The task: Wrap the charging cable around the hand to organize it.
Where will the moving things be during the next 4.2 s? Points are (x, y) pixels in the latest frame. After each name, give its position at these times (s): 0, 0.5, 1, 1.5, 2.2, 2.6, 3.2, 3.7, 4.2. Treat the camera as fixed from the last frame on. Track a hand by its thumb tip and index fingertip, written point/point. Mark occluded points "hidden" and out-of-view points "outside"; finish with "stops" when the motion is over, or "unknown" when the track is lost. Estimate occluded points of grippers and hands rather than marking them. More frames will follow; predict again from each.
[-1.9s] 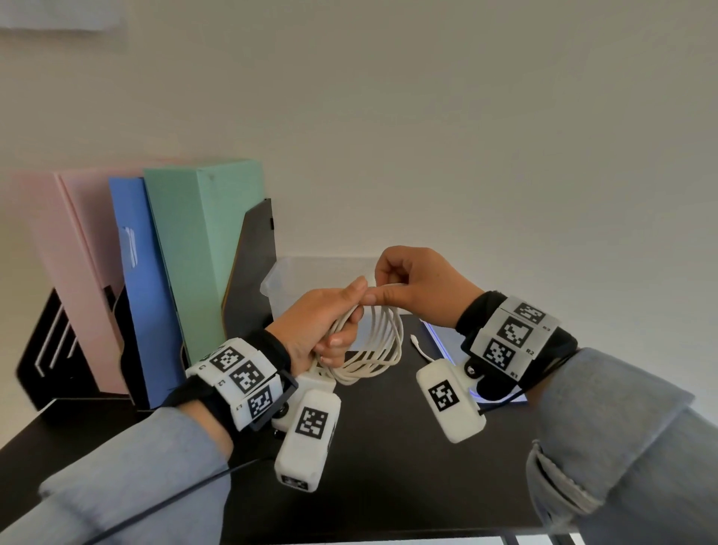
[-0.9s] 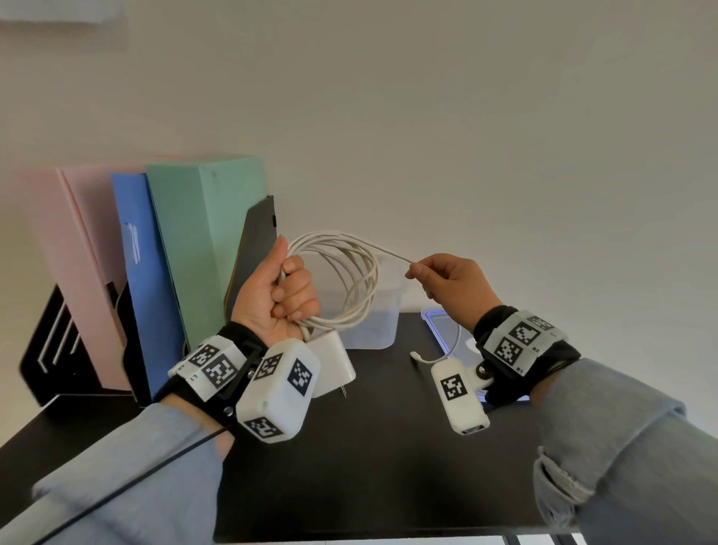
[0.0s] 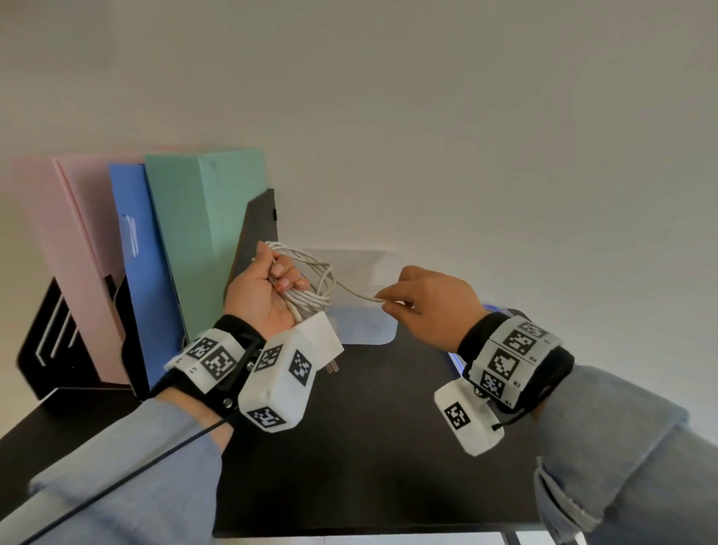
white charging cable with plug adapter: (303, 285) (326, 300) (345, 305) (383, 329) (378, 325) (375, 281) (362, 307) (357, 317) (365, 321)
left hand: (263, 242)/(273, 262) (317, 251)/(338, 257) (360, 271)/(371, 290) (386, 286)/(374, 319) (385, 259)/(369, 286) (401, 328)/(361, 273) (415, 343)/(416, 299) (394, 344)/(400, 325) (403, 356)/(409, 329)
right hand: (384, 295)/(370, 289) (357, 315)/(345, 316) (355, 313)/(360, 302) (366, 323)/(354, 272) (364, 271)/(374, 292) (392, 244)/(398, 259) (361, 256)/(370, 273) (339, 266)/(344, 284) (357, 258)/(370, 278)

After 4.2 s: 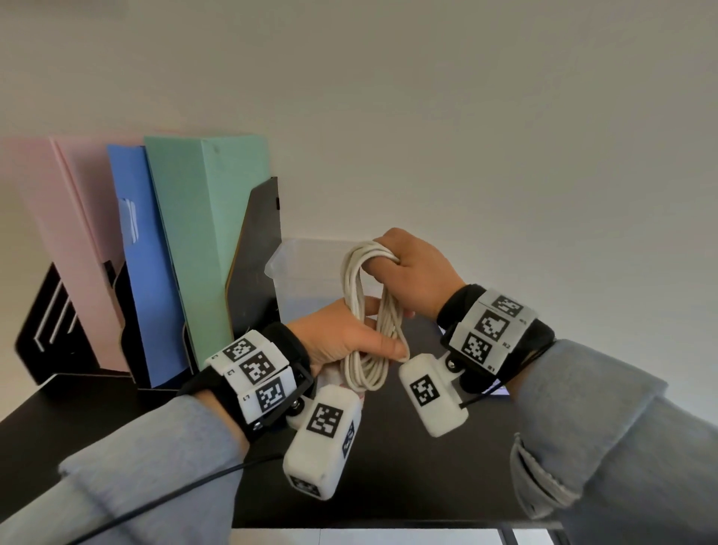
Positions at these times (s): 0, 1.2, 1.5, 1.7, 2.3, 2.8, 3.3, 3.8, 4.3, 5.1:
white charging cable with plug adapter: (370, 315) (336, 281) (379, 302) (378, 305) (343, 278) (353, 291) (353, 292) (367, 300) (370, 306) (371, 318)
left hand: (408, 351)/(415, 324) (371, 307)/(346, 315) (374, 336)/(363, 341) (371, 332)/(365, 342) (386, 279)/(365, 295) (369, 252)/(365, 305) (357, 268)/(372, 303) (366, 267)/(377, 304) (377, 267)/(380, 305) (385, 275)/(387, 254)
right hand: (363, 250)/(376, 270) (387, 279)/(411, 301) (385, 248)/(415, 263) (353, 240)/(369, 265) (381, 267)/(375, 279) (383, 274)/(384, 283) (370, 264)/(364, 268) (380, 269)/(385, 267) (360, 271)/(369, 275) (373, 281)/(386, 281)

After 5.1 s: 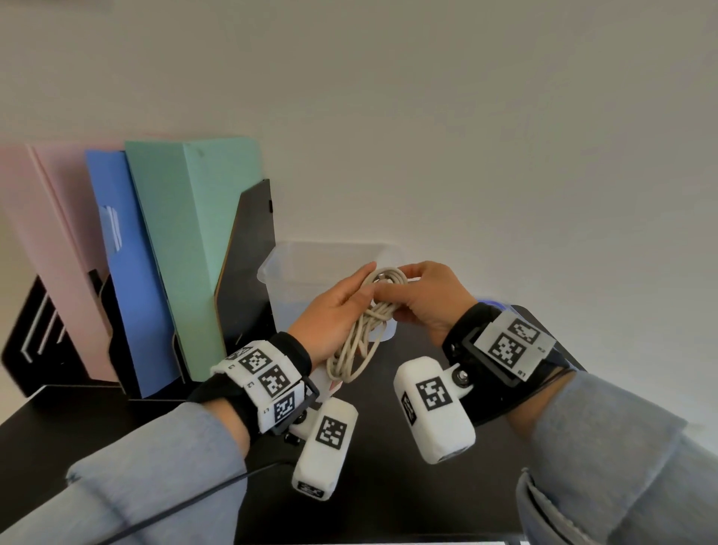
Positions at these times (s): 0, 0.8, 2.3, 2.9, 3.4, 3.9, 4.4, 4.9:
white charging cable with plug adapter: (365, 324) (369, 311) (371, 311) (370, 312) (368, 296) (370, 310) (367, 312) (368, 291)
left hand: (377, 279)/(380, 257) (392, 311)/(380, 309) (392, 316)/(398, 275) (398, 320)/(402, 301) (383, 307)/(388, 283) (386, 345)/(379, 301) (369, 337)/(372, 334) (386, 321)/(382, 301)
right hand: (366, 286)/(379, 285) (376, 285)/(383, 270) (392, 280)/(386, 291) (379, 274)/(386, 273) (394, 251)/(395, 259) (404, 258)/(400, 267) (415, 255)/(410, 273) (383, 241)/(378, 249)

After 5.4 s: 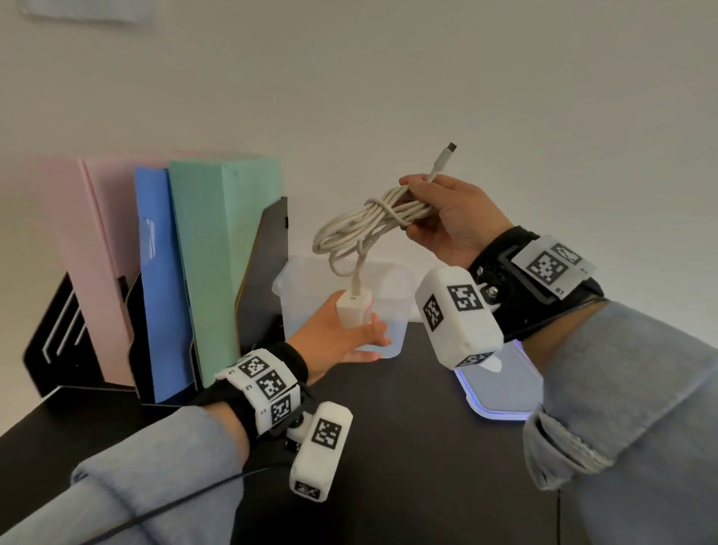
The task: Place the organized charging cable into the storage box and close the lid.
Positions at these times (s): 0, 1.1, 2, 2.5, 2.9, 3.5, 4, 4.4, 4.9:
white charging cable with plug adapter: (370, 222) (359, 275) (387, 361) stops
clear box lid with blue rim: (500, 378) (500, 378) (500, 378) (500, 378) (500, 378) (519, 365) (533, 354) (586, 314) (507, 275)
left hand: (387, 324)/(374, 305) (339, 289)/(308, 290) (319, 292)/(312, 302) (357, 316)/(345, 326) (469, 302)/(454, 283) (563, 406)/(543, 381) (550, 402)/(552, 368) (563, 327)/(560, 314) (441, 246)/(445, 240)
right hand: (409, 180)/(401, 183) (401, 270)/(389, 266) (410, 289)/(395, 283) (460, 316)/(434, 306) (551, 325)/(533, 314) (587, 390)/(586, 387) (595, 377)/(606, 382) (624, 283)/(628, 300) (602, 289)/(629, 277)

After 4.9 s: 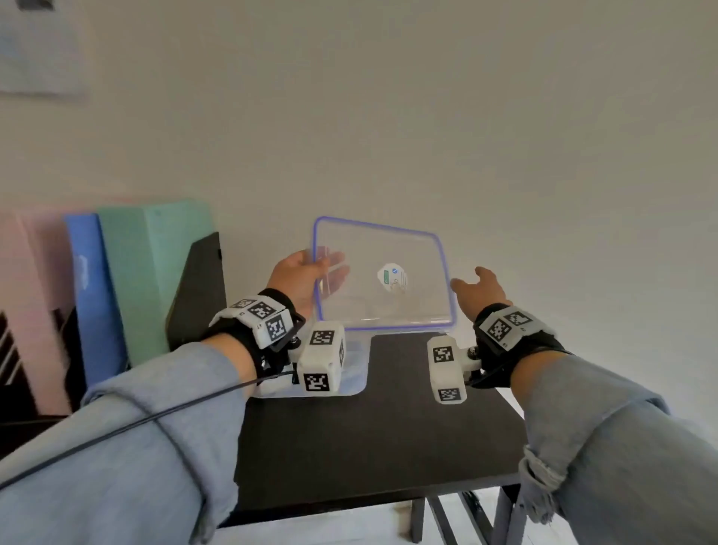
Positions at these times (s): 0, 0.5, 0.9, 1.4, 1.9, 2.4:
clear box lid with blue rim: (381, 276) (303, 290) (301, 308) (306, 313) (311, 299) (309, 297)
left hand: (327, 259)/(329, 253) (234, 286)/(237, 283) (238, 318)/(245, 312) (245, 316)/(251, 314) (259, 302)/(261, 303) (257, 290)/(252, 300)
right hand: (453, 281)/(478, 271) (371, 284)/(367, 288) (368, 307)/(368, 312) (367, 321)/(372, 323) (367, 303)/(370, 304) (362, 295)/(361, 303)

